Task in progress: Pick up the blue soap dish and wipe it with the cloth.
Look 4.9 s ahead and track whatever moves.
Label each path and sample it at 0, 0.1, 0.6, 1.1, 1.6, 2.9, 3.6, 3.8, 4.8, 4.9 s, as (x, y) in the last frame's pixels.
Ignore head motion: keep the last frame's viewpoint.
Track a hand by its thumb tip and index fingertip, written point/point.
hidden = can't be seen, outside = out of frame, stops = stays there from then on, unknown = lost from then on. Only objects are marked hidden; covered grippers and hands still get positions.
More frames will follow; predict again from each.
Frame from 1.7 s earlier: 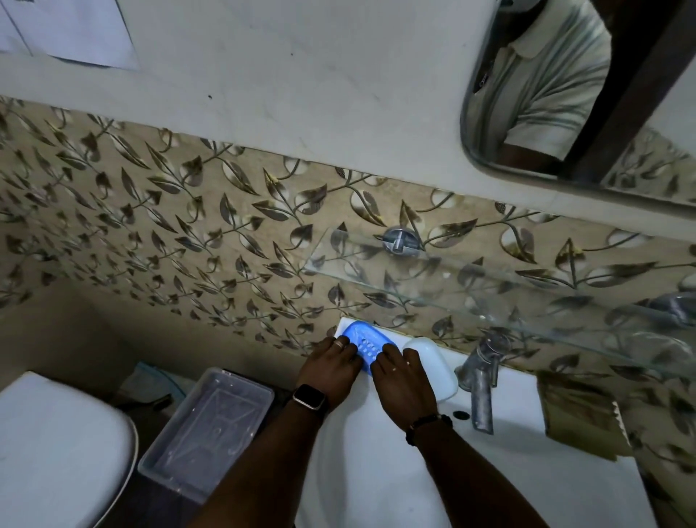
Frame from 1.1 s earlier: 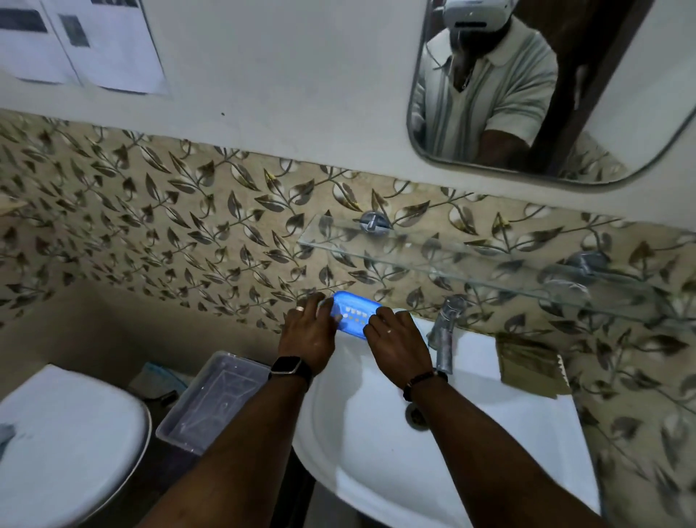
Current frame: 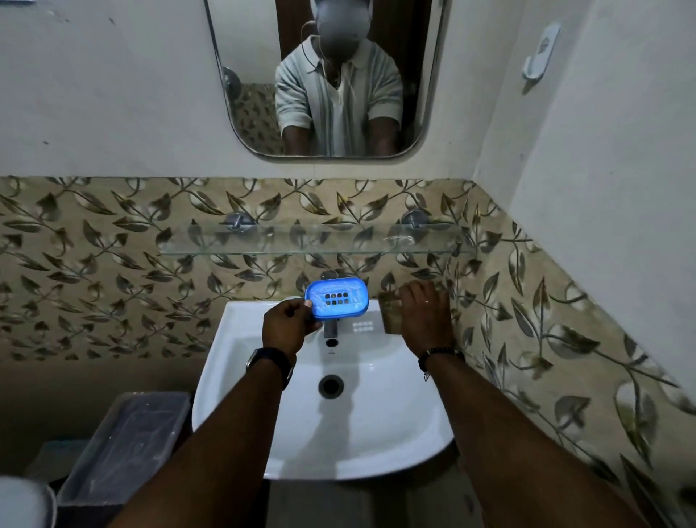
blue soap dish: (337, 297) (337, 297) (324, 312) (334, 309) (361, 315) (339, 303) (343, 301) (341, 293) (330, 292) (327, 290)
olive-brown cloth: (400, 311) (400, 311) (403, 312) (402, 305) (346, 303) (367, 295) (338, 298) (336, 297) (337, 285) (344, 281)
left hand: (308, 304)/(310, 306) (308, 303)/(310, 306) (295, 317)/(298, 316) (305, 313)/(307, 312) (336, 322)/(342, 321) (316, 308)/(319, 305) (321, 303)/(326, 299) (316, 299)/(320, 296) (306, 295)/(310, 292) (301, 293)/(305, 290)
right hand: (408, 302)/(405, 300) (412, 305)/(408, 301) (393, 335)/(399, 323) (409, 314)/(411, 314) (348, 322)/(342, 311) (373, 307)/(375, 304) (345, 311)/(327, 302) (341, 310)/(325, 305) (346, 301)/(333, 281) (352, 296)/(346, 279)

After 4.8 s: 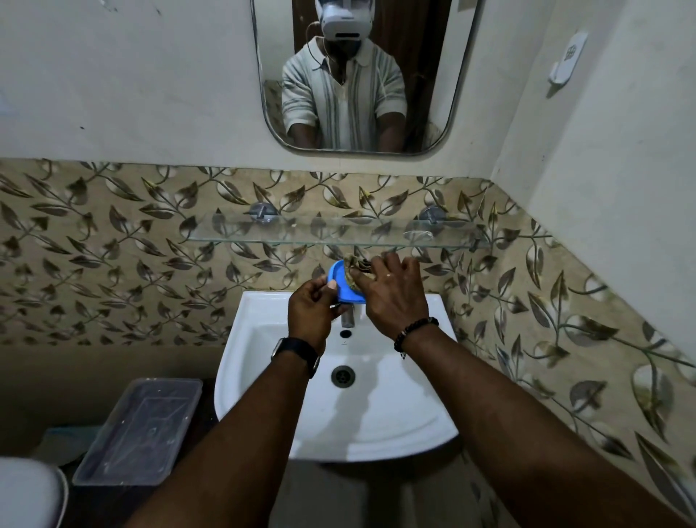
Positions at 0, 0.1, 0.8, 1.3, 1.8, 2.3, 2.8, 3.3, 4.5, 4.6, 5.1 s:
blue soap dish: (356, 281) (352, 278) (352, 281) (352, 283) (351, 285) (357, 298) (356, 293) (366, 272) (372, 275) (371, 275) (378, 284)
olive-brown cloth: (362, 274) (369, 271) (350, 283) (373, 275) (363, 290) (383, 289) (364, 284) (398, 282) (391, 305) (387, 307) (394, 314)
left hand: (333, 283)/(336, 280) (329, 281)/(331, 279) (326, 286)/(329, 284) (327, 283)/(329, 284) (335, 281)/(323, 267) (351, 301)/(348, 296) (350, 293)/(349, 291) (337, 277)/(342, 277) (351, 282)/(352, 281) (353, 286)/(351, 285) (347, 281)/(352, 278)
right hand: (372, 289)/(359, 270) (378, 285)/(371, 269) (354, 307)/(335, 298) (382, 291)/(380, 277) (372, 304)/(367, 289) (389, 293)/(381, 287) (380, 285)/(363, 276) (399, 277)/(399, 269) (400, 274)/(394, 282) (396, 276)/(391, 278) (401, 277)/(402, 295)

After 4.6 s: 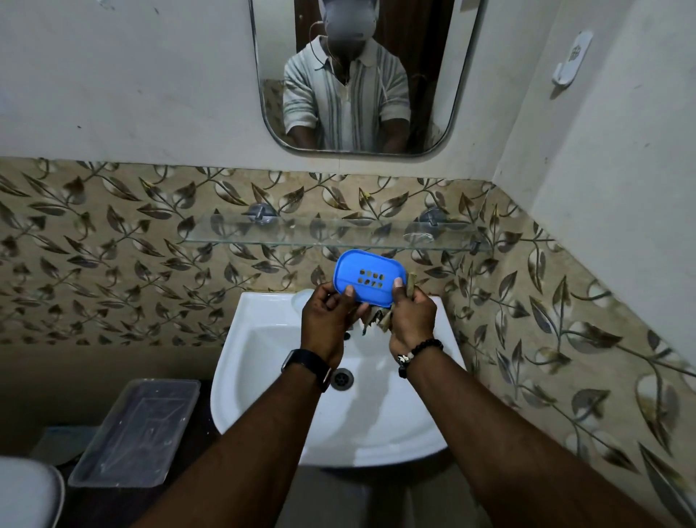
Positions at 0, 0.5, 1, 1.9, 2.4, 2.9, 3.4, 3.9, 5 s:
blue soap dish: (370, 279) (377, 288) (376, 279) (372, 283) (360, 281) (368, 276) (384, 296) (372, 301) (335, 307)
olive-brown cloth: (386, 311) (392, 318) (375, 285) (361, 298) (379, 294) (357, 328) (403, 337) (404, 342) (373, 299)
left hand: (351, 289)/(349, 288) (346, 284)/(350, 281) (346, 286)/(353, 285) (339, 288)/(347, 292) (330, 283)/(337, 283) (341, 283)/(345, 278) (339, 328)/(358, 302) (321, 322)/(347, 299) (323, 311)/(323, 293)
right hand: (396, 279)/(390, 282) (400, 280)/(401, 299) (368, 311)/(357, 289) (369, 312)/(354, 293) (386, 311)/(379, 294) (358, 304)/(349, 294) (422, 266)/(392, 281) (403, 290)/(394, 298) (335, 303)/(327, 297)

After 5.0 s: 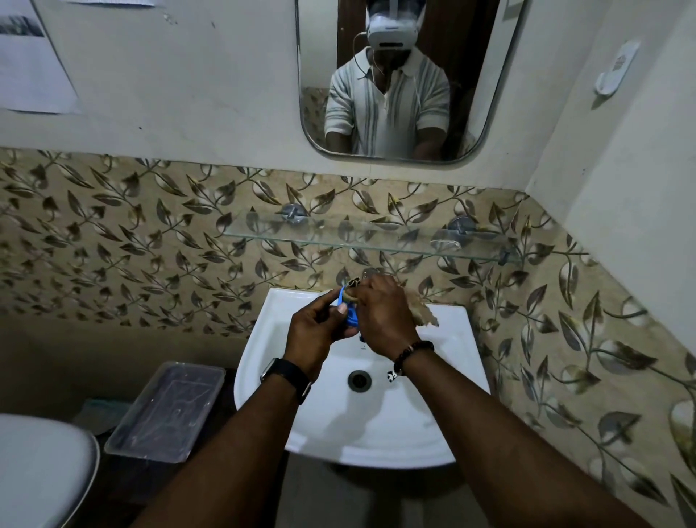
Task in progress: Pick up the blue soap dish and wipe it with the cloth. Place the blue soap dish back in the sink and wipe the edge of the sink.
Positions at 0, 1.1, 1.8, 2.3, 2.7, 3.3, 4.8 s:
blue soap dish: (357, 306) (351, 297) (331, 307) (297, 319) (288, 309) (291, 305) (292, 305)
olive-brown cloth: (394, 300) (384, 291) (365, 366) (327, 367) (304, 357) (303, 348) (317, 316)
left hand: (344, 309)/(346, 292) (324, 301)/(319, 286) (301, 311)/(296, 299) (270, 320)/(267, 311) (273, 315)/(265, 307) (282, 311)/(265, 296) (308, 301)/(303, 312)
right hand: (356, 301)/(349, 295) (389, 304)/(385, 300) (359, 312)/(359, 320) (322, 323)/(323, 335) (301, 315)/(302, 320) (297, 313)/(300, 307) (323, 296)/(329, 289)

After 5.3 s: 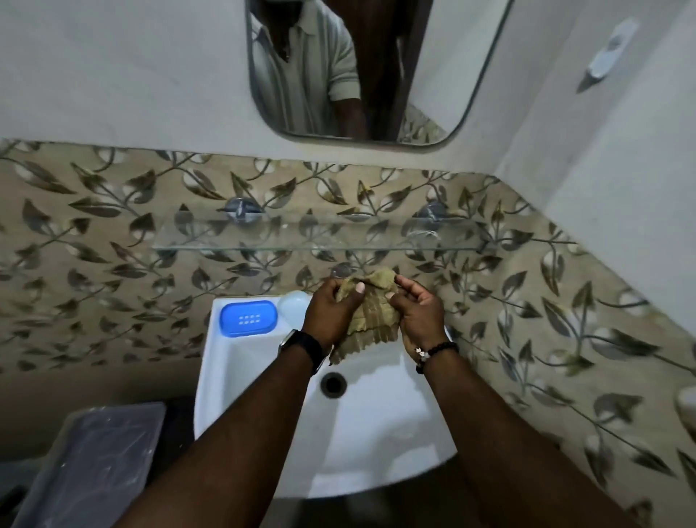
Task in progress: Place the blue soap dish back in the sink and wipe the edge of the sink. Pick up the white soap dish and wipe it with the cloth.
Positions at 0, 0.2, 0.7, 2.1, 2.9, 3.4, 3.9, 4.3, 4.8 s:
olive-brown cloth: (368, 312) (400, 316) (418, 308) stops
left hand: (363, 285)/(360, 289) (396, 291)/(395, 298) (396, 300)/(400, 283) (407, 310)/(412, 305) (301, 335)/(300, 316) (285, 343)/(295, 315) (292, 342)/(300, 316) (292, 336)/(299, 313) (294, 344)/(298, 322)
right hand: (386, 300)/(390, 278) (418, 301)/(422, 281) (446, 303)/(444, 294) (421, 314)/(421, 296) (323, 329)/(313, 309) (306, 331)/(301, 329) (311, 324)/(306, 326) (310, 322)/(303, 323) (326, 355)/(318, 353)

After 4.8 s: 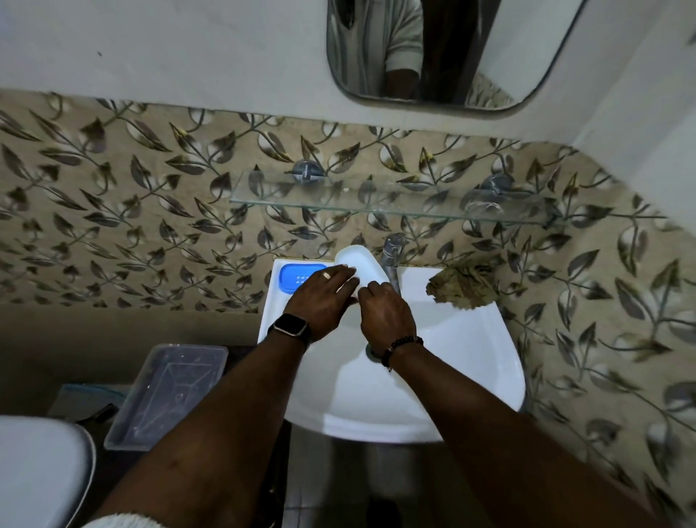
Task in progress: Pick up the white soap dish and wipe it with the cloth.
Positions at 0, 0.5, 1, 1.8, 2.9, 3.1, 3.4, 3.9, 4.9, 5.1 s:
olive-brown cloth: (464, 283) (464, 283) (464, 283) (464, 283) (464, 283) (464, 283) (458, 284) (452, 286) (447, 300) (440, 309)
white soap dish: (361, 268) (387, 301) (409, 302) (422, 311) (426, 301) (427, 298) (425, 303) (428, 307) (428, 324) hidden
left hand: (346, 302)/(351, 281) (381, 298)/(380, 288) (409, 287)/(407, 277) (423, 283)/(414, 285) (402, 293)/(401, 297) (404, 289)/(402, 292) (404, 292)/(399, 295) (406, 298)/(403, 299) (415, 309)/(420, 309) (417, 300)/(424, 307)
right hand: (376, 314)/(368, 311) (397, 306)/(398, 311) (422, 295)/(422, 301) (436, 302)/(434, 307) (468, 308)/(457, 296) (476, 292)/(466, 279) (483, 280)/(475, 275) (463, 282)/(468, 286) (438, 325)/(438, 324) (422, 331)/(417, 326)

